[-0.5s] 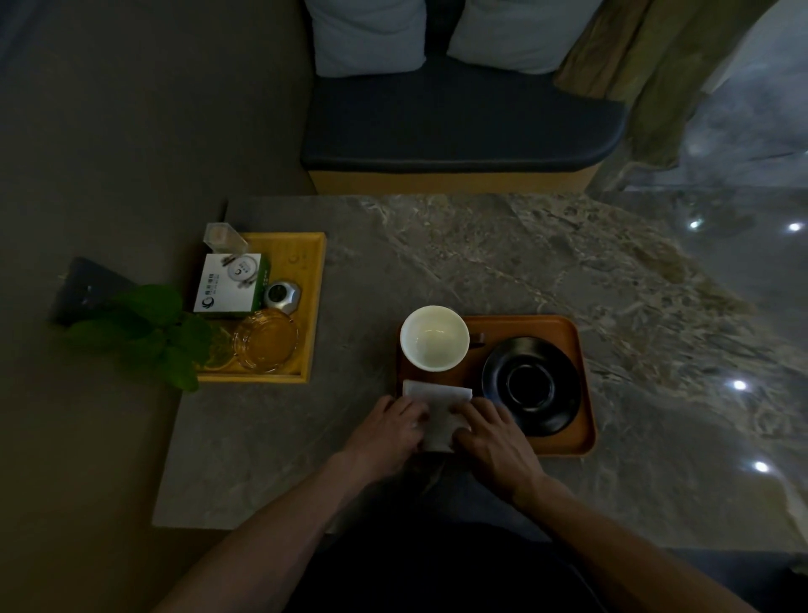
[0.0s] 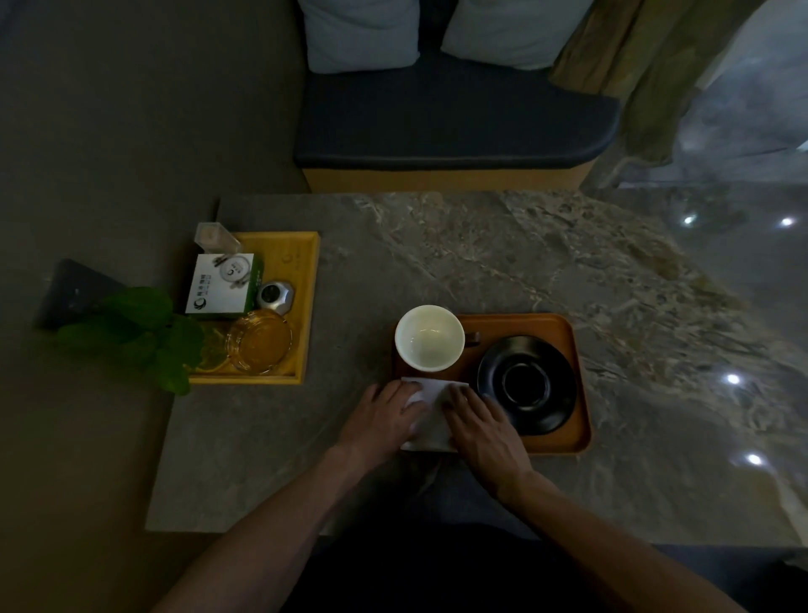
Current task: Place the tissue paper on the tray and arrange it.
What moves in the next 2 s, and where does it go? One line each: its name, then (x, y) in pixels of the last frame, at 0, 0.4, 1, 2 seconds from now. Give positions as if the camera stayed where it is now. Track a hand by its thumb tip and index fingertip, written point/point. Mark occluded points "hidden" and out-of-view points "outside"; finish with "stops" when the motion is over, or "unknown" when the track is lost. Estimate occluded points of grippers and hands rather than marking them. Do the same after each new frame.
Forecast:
right hand: (456, 450)/(450, 407) (451, 440)/(440, 400) (450, 435)/(436, 390) (453, 440)/(438, 391)

